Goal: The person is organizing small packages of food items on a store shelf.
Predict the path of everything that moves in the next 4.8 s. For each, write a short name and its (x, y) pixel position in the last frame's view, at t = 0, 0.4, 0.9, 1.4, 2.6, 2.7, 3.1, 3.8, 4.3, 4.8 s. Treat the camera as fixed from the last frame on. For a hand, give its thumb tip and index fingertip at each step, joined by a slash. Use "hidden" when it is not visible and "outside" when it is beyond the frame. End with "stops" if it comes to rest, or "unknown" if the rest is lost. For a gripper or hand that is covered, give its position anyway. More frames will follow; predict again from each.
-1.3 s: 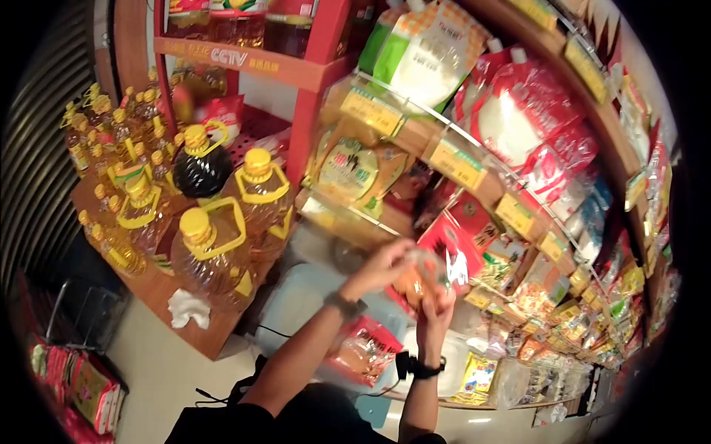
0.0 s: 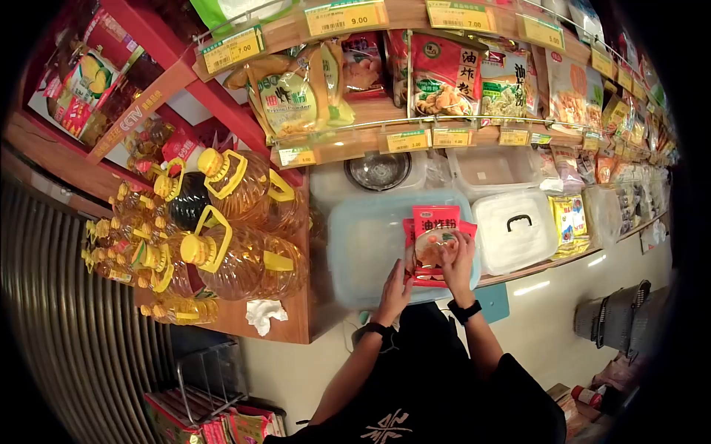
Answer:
red frying powder packet: (435, 239) (522, 187) stops
red frying powder packet: (362, 64) (362, 64) (365, 65) (373, 65) (440, 239) (440, 240) (433, 227) (398, 235) (452, 217) (452, 217)
left hand: (412, 279)/(401, 258) (379, 192)/(369, 171) (358, 89)/(351, 87) (364, 73)/(368, 80) (427, 261)/(419, 256) (425, 262)/(416, 261) (420, 253)/(406, 240) (386, 266)/(378, 248) (373, 116)/(372, 108) (365, 97)/(358, 77)
right hand: (444, 249)/(456, 232) (391, 139)/(392, 120) (348, 94)/(364, 89) (361, 80)/(368, 79) (442, 267)/(462, 235) (442, 271)/(464, 236) (444, 254)/(453, 229) (405, 270)/(403, 244) (376, 98)/(372, 82) (360, 63)/(371, 60)

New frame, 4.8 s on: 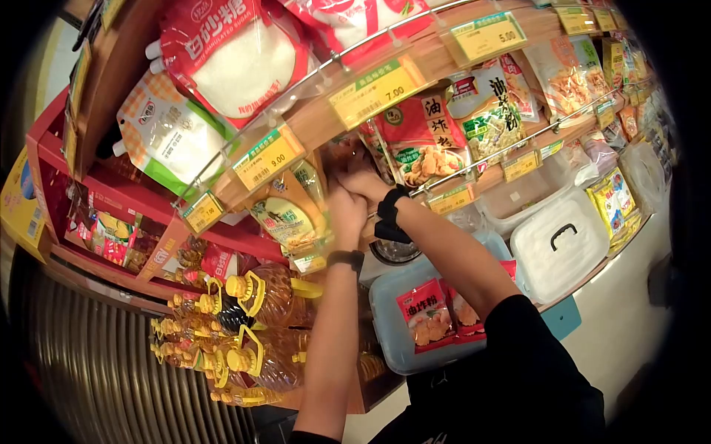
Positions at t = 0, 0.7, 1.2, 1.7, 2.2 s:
red frying powder packet: (348, 158) (347, 162) (436, 270) (425, 310) (419, 300)
left hand: (350, 190)/(338, 171) (344, 180)/(336, 168) (420, 298)/(411, 277) (425, 330)/(417, 323) (438, 324)/(425, 308)
right hand: (332, 158)/(344, 147) (344, 155)/(348, 143) (454, 286)/(456, 263) (443, 326)/(444, 297) (406, 318)/(402, 302)

